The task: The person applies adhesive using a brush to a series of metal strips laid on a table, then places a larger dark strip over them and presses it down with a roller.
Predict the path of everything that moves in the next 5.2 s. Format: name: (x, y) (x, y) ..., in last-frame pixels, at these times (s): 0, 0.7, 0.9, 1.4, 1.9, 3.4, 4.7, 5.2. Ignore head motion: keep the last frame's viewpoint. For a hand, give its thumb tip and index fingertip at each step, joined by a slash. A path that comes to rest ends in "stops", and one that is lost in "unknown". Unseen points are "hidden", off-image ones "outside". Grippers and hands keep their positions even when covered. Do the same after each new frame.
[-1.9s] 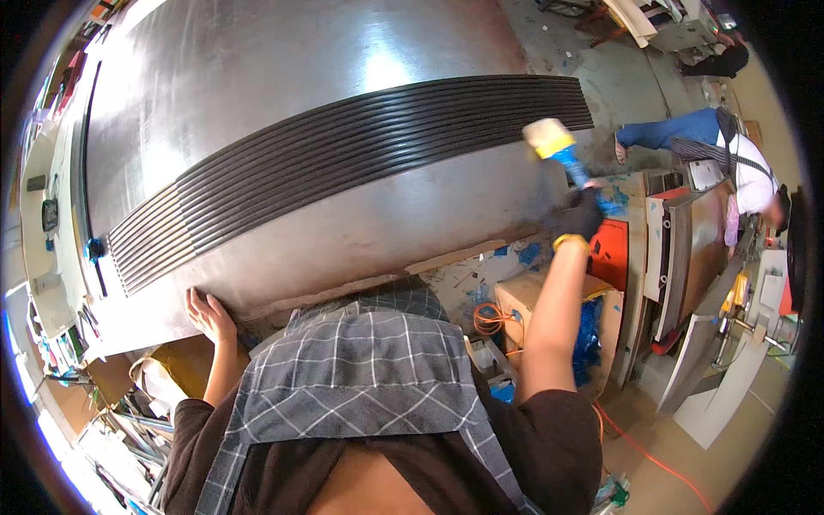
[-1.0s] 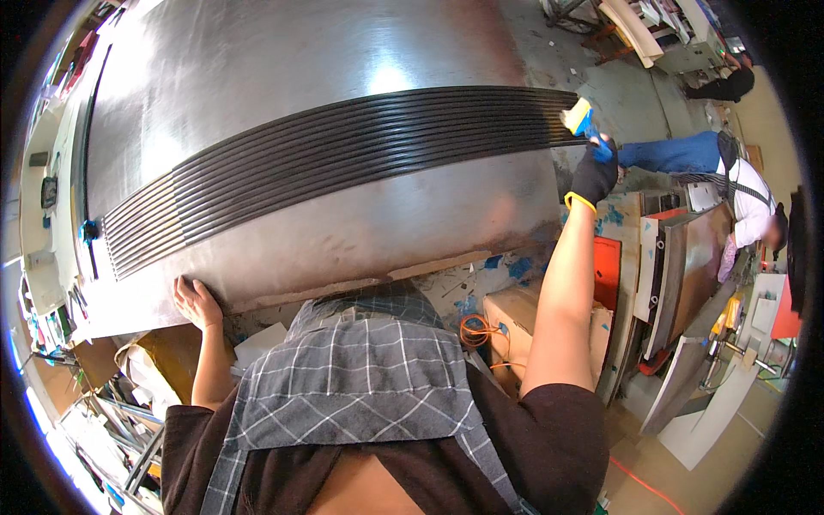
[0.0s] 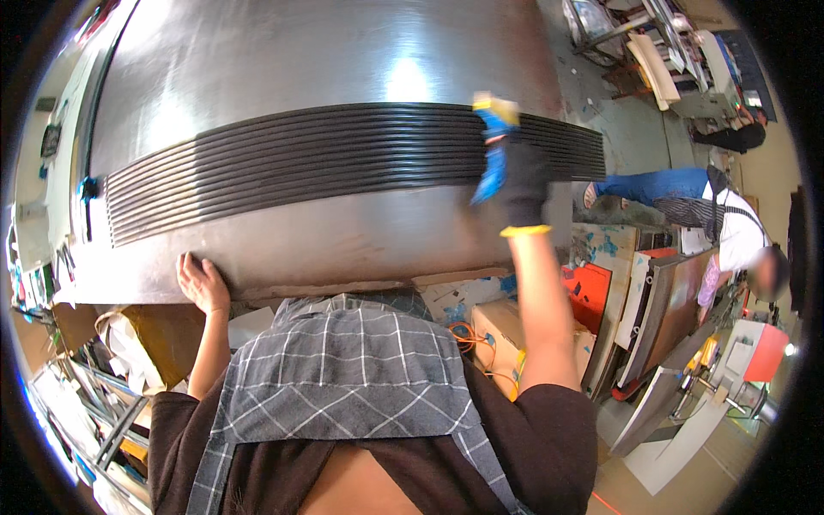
paintbrush with blue handle: (496, 139) (287, 212) (367, 131) (274, 174) (273, 127) (487, 221) (614, 192) (616, 167)
left hand: (205, 264)/(187, 256) (163, 264)/(150, 257) stops
right hand: (489, 157)/(492, 150) (328, 201)/(326, 203) (385, 153)/(376, 158) (300, 170)/(300, 169) (296, 132)/(295, 135) (508, 250)/(498, 248) (625, 216)/(616, 217) (632, 186)/(624, 186)

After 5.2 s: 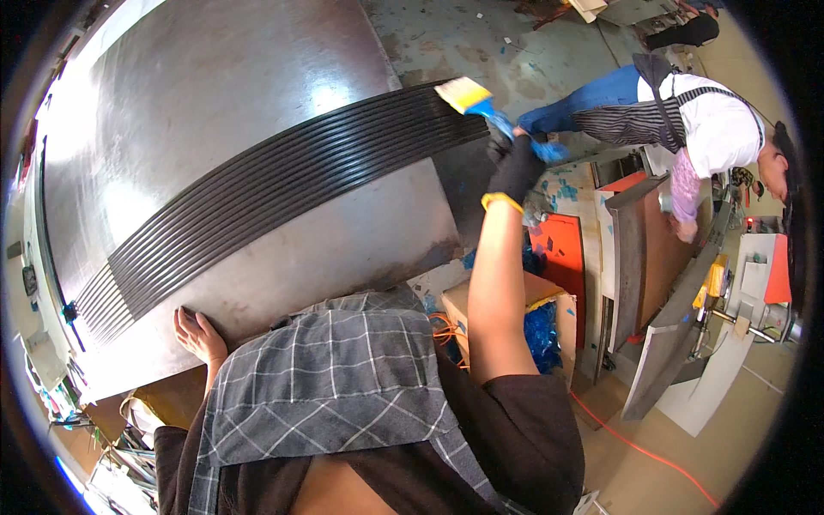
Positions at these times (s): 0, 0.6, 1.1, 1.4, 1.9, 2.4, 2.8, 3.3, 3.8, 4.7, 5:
paintbrush with blue handle: (493, 116) (498, 115) (414, 117) (450, 103) (420, 119) (300, 194) (395, 157) (367, 217) (406, 211) (501, 147) (347, 229)
right hand: (524, 133)/(515, 135) (533, 116)/(525, 132) (452, 117)/(450, 121) (452, 133)/(461, 119) (427, 134)/(420, 138) (337, 170)/(337, 175) (417, 177)/(412, 177) (412, 222)/(407, 216) (433, 226)/(432, 225) (504, 183)/(506, 172) (379, 245)/(377, 232)

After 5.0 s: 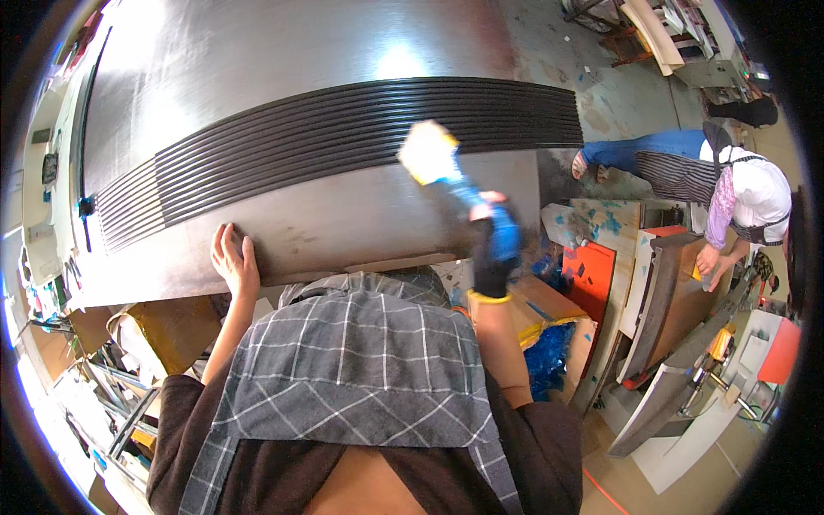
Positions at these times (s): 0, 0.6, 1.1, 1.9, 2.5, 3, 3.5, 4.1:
paintbrush with blue handle: (458, 187) (389, 209) (327, 209) (81, 215) (35, 164) (39, 163) (49, 157) (42, 176)
left hand: (244, 242)/(227, 227) (219, 332)/(233, 331) (244, 479)/(253, 481) (118, 277)/(118, 284) (100, 270)/(100, 277) stops
right hand: (486, 210)/(486, 198) (415, 231)/(412, 236) (374, 221)/(372, 222) (82, 222)/(82, 212) (33, 161)/(38, 159) (36, 156)/(40, 157) (47, 149)/(50, 149) (46, 170)/(44, 172)

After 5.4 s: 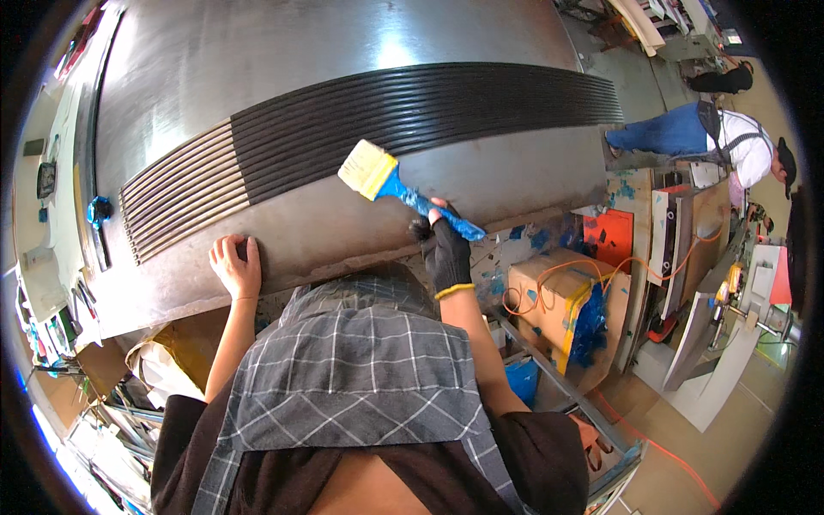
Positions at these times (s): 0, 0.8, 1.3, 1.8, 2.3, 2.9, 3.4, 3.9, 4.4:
paintbrush with blue handle: (403, 193) (598, 157) (601, 150) (559, 147) (634, 109) (643, 107) (628, 89) (391, 134) (422, 107)
left hand: (250, 243)/(241, 243) (283, 232)/(262, 231) (296, 228)/(271, 226) (299, 228)/(275, 227) (303, 226)/(278, 226) (301, 228)/(278, 226) (306, 229)/(283, 228) (242, 240)/(222, 234) (204, 230)/(181, 205)
right hand: (447, 210)/(448, 201) (610, 177)/(609, 172) (619, 169)/(616, 165) (574, 165)/(571, 154) (628, 125)/(629, 120) (643, 116)/(641, 115) (631, 104)/(629, 99) (427, 142)/(422, 136) (454, 129)/(449, 125)

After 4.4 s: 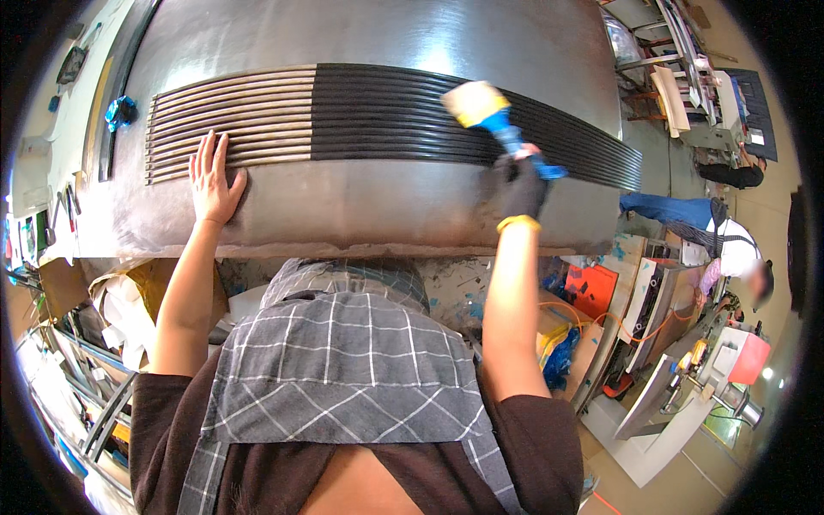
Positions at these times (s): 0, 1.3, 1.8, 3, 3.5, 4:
paintbrush with blue handle: (502, 130) (381, 112) (377, 81) (446, 153) (483, 134) (477, 116)
right hand: (523, 159)/(520, 154) (426, 113)/(422, 106) (415, 83)/(411, 82) (454, 184)/(452, 167) (487, 156)/(485, 146) (474, 131)/(477, 123)

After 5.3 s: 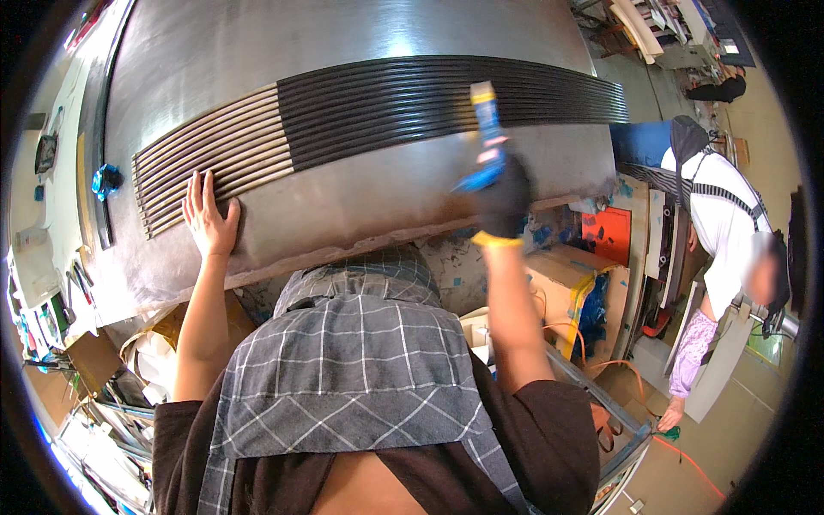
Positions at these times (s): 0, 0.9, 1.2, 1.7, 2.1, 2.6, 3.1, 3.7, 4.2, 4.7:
paintbrush with blue handle: (489, 133) (558, 155) (622, 155) (650, 158) (657, 144) (611, 129) (511, 160) (522, 159) (349, 200) (328, 184)
left hand: (231, 199)/(208, 170) (314, 207)/(293, 184) (408, 191)/(392, 171) (405, 188)/(385, 172) (405, 190)/(385, 172) (367, 201)/(339, 188) (243, 199)/(219, 178) (248, 192)/(227, 166) (254, 189)/(230, 163) (210, 222)/(188, 194)
right hand: (483, 164)/(486, 157) (576, 179)/(571, 176) (633, 173)/(627, 171) (654, 172)/(649, 171) (660, 153)/(658, 153) (627, 146)/(623, 143) (539, 182)/(539, 168) (544, 179)/(545, 176) (374, 223)/(374, 199) (325, 221)/(326, 202)

